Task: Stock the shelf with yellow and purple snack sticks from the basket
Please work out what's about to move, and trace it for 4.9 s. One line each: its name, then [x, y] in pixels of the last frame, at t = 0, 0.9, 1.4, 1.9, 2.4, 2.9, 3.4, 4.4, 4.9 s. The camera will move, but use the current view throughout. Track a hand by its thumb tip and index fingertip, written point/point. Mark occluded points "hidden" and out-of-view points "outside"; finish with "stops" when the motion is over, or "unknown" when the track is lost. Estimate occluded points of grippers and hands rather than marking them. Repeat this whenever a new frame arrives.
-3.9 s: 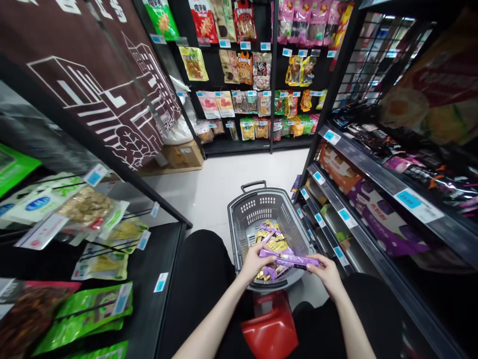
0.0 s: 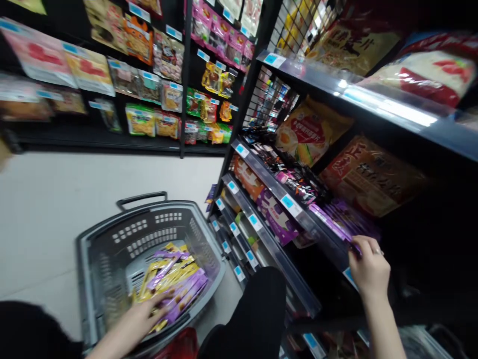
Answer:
purple snack stick: [333, 226] [191, 288] [184, 314] [191, 324] [197, 314] [190, 277] [192, 283] hidden hidden
left hand: [176, 304]/[180, 294] [169, 305]/[170, 292] [182, 317]/[177, 319] [182, 347]/[181, 341] outside/[194, 318] [159, 289]/[170, 281] [161, 289]/[158, 302] unknown
right hand: [349, 246]/[347, 242] [210, 283]/[213, 275] [201, 289]/[205, 287] [213, 277]/[212, 284] [216, 274]/[216, 274] [218, 274]/[214, 274] [219, 273]/[220, 280] [355, 236]/[359, 235] [362, 239]/[357, 241]

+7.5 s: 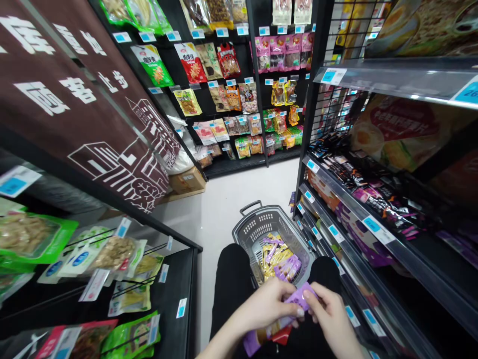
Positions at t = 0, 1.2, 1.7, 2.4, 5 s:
purple snack stick: [282, 315] [307, 295] [309, 295] [297, 269] hidden
left hand: [303, 314]/[302, 315] [283, 296]/[286, 285] [276, 286]/[281, 282] [269, 267]/[265, 285] [304, 303]/[308, 277]
right hand: [305, 292]/[307, 310] [340, 299]/[334, 290] [345, 292]/[339, 291] [321, 257]/[318, 258] [429, 315]/[420, 301]

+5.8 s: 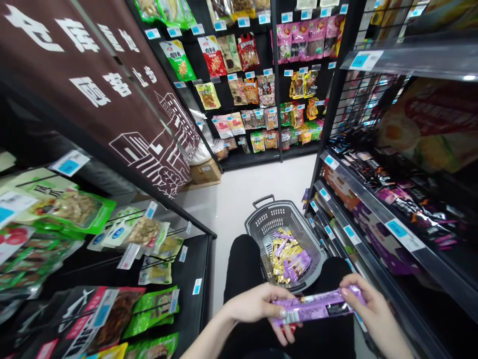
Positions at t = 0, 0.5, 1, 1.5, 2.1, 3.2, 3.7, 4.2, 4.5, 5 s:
purple snack stick: [319, 305] [316, 296] [315, 291] [311, 290] [306, 289] hidden hidden hidden hidden hidden
purple snack stick: hidden hidden hidden hidden hidden hidden hidden [412, 291] [326, 293] [311, 287]
left hand: [290, 317]/[303, 314] [275, 279]/[283, 281] [279, 277]/[273, 292] [271, 269]/[276, 282] [271, 277]/[273, 271] [265, 283]/[266, 291] unknown
right hand: [342, 289]/[340, 290] [357, 318]/[343, 300] [346, 297]/[344, 305] [343, 304]/[336, 297] [339, 303]/[334, 295] [340, 240]/[337, 232] outside [450, 328]/[423, 302] [342, 322]/[336, 291] [332, 294]/[323, 288]

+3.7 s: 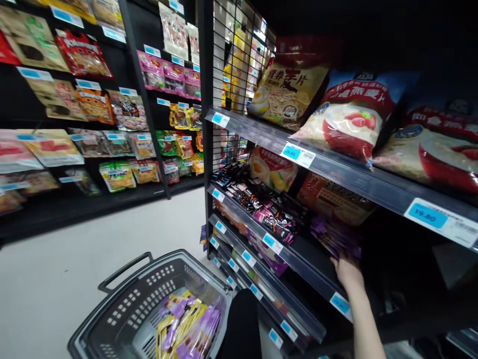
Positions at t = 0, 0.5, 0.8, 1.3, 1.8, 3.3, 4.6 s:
purple snack stick: hidden [277, 308] outside outside outside outside outside
right hand: [335, 257]/[337, 254] [295, 324]/[286, 310] outside outside outside outside outside

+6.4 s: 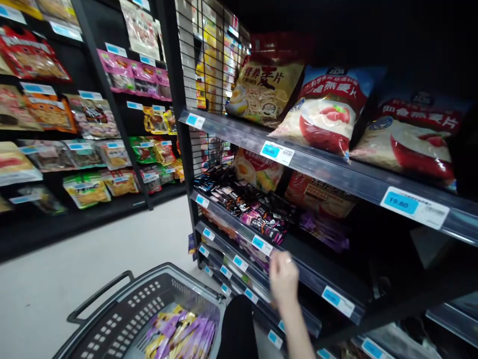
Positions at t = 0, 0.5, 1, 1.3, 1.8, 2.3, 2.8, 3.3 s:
purple snack stick: hidden [327, 234] [283, 317] outside outside outside outside outside
right hand: [275, 258]/[271, 254] [344, 246]/[344, 243] [312, 321]/[312, 313] outside outside outside outside outside

